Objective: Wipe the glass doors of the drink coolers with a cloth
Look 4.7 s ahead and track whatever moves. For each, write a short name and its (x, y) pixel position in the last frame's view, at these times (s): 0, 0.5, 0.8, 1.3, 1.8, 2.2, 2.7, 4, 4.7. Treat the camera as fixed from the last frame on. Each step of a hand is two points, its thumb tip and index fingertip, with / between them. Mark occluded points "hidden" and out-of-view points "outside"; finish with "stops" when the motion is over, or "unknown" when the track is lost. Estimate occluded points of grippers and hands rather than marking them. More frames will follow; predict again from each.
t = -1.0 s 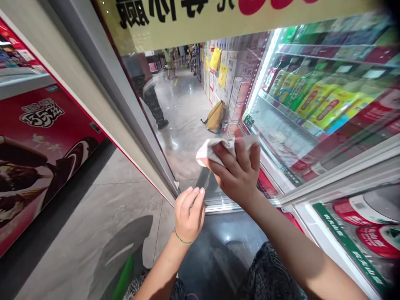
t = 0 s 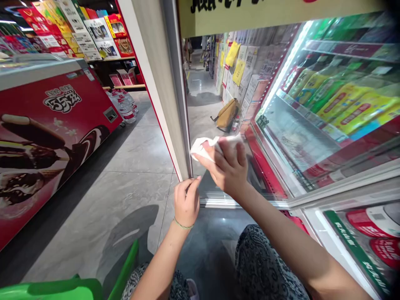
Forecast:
white cloth: (212, 148) (231, 156) (219, 163) (207, 174) (208, 175) (208, 180) (230, 173) hidden (214, 191)
glass cooler door: (253, 100) (252, 104) (249, 106) (242, 111) (241, 114) (241, 114) (243, 108) (241, 118) (243, 116)
left hand: (192, 189)/(200, 179) (189, 188)/(196, 180) (189, 186)/(192, 179) (188, 183)/(190, 177) (189, 181)/(191, 176) (189, 181)/(191, 175) (191, 184)/(196, 176) (197, 189)/(207, 179) (201, 182)/(208, 173)
right hand: (209, 166)/(197, 158) (216, 169)/(206, 163) (212, 174)/(202, 169) (207, 179)/(194, 176) (209, 184)/(197, 181) (211, 185)/(198, 182) (223, 181)/(216, 177) unknown

